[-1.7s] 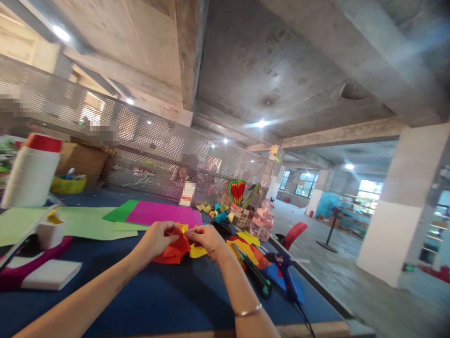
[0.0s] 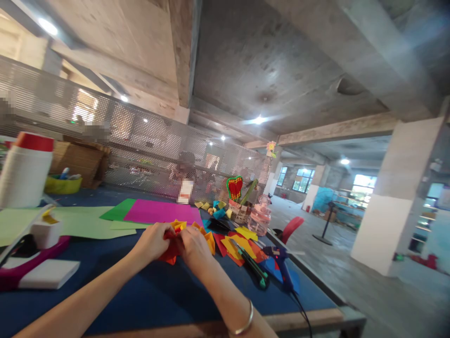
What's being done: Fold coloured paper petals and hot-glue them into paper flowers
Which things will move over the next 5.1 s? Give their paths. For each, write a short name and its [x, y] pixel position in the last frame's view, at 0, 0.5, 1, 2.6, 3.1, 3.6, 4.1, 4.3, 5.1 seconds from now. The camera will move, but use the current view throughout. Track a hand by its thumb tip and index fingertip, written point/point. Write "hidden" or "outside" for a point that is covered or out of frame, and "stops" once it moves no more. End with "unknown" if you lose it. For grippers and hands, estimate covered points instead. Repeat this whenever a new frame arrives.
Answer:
left hand: [166, 239]/[174, 238] [168, 236]/[173, 239] [170, 238]/[177, 235] [171, 221]/[171, 226] [177, 229]/[181, 232] [171, 217]/[169, 226] [173, 219]/[172, 226] [170, 215]/[163, 228] [169, 213]/[160, 230]
right hand: [177, 237]/[177, 241] [181, 233]/[176, 237] [183, 237]/[179, 239] [173, 231]/[169, 228] [182, 238]/[180, 228] unknown

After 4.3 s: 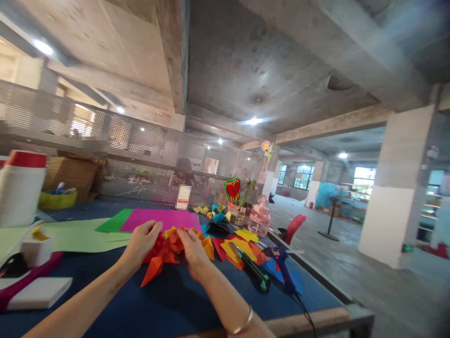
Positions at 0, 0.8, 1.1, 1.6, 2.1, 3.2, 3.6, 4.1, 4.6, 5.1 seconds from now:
left hand: [164, 222]/[158, 235] [164, 220]/[155, 238] [172, 228]/[172, 223] [170, 231]/[168, 235] [169, 233]/[172, 228] [171, 230]/[172, 229] [169, 229]/[171, 229] [171, 230]/[172, 231] [173, 234]/[177, 233] [175, 236]/[177, 236]
right hand: [178, 231]/[177, 234] [179, 240]/[181, 225] [178, 241]/[181, 226] [193, 221]/[186, 224] [195, 223]/[192, 231] [198, 218]/[194, 234] [191, 234]/[186, 230] [193, 224]/[191, 225] [180, 239]/[176, 235] [179, 238]/[176, 236]

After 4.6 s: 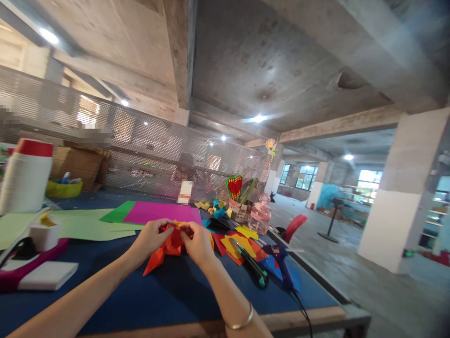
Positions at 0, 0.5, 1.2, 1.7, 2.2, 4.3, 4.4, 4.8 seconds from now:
dark blue hot glue gun: [279, 256] [279, 256] [279, 256] [279, 256] [279, 256] [195, 230] [194, 231] [190, 236]
left hand: [175, 227]/[178, 227] [177, 229]/[179, 230] [177, 230]/[176, 235] [185, 230]/[183, 233] unknown
right hand: [181, 232]/[178, 228] [181, 232]/[177, 229] [180, 228]/[179, 231] [187, 224]/[184, 227] [287, 253]/[300, 248] [190, 233]/[192, 227] unknown

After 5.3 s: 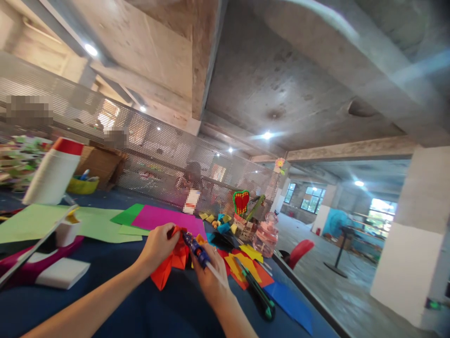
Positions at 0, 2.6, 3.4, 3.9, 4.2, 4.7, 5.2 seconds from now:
dark blue hot glue gun: [198, 252] [300, 293] stops
right hand: [196, 255]/[196, 252] [207, 240]/[205, 236] [188, 241]/[186, 237] [189, 244]/[184, 238] [191, 238]/[185, 241] [190, 241]/[184, 249] [187, 242]/[185, 248]

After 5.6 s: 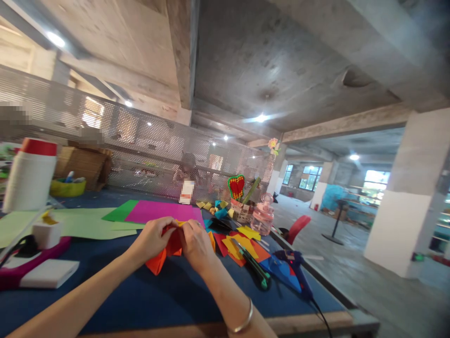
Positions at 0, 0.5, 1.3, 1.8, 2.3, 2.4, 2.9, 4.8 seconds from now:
left hand: [172, 229]/[179, 229] [171, 227]/[174, 231] [172, 231]/[175, 234] [171, 229]/[173, 230] [171, 231]/[173, 231] [172, 230]/[173, 231] [174, 231]/[177, 230] [168, 213]/[167, 213]
right hand: [182, 230]/[180, 233] [180, 233]/[176, 233] [180, 234]/[180, 237] [179, 230]/[178, 232] [180, 230]/[179, 234] [179, 230]/[178, 232] [182, 231]/[181, 234] [187, 225]/[182, 221]

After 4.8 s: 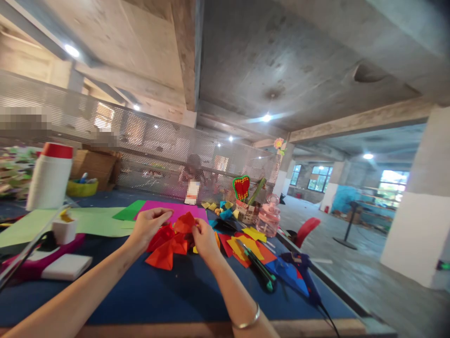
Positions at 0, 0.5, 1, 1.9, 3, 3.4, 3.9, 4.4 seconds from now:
single orange folded paper petal: [185, 223] [177, 221] [170, 218] [115, 237] stops
left hand: [174, 213]/[173, 213] [168, 208]/[165, 220] [167, 215]/[168, 214] [172, 230]/[176, 230] [185, 222]/[187, 223] [183, 223]/[185, 225] [181, 221]/[182, 224] [180, 224]/[174, 230]

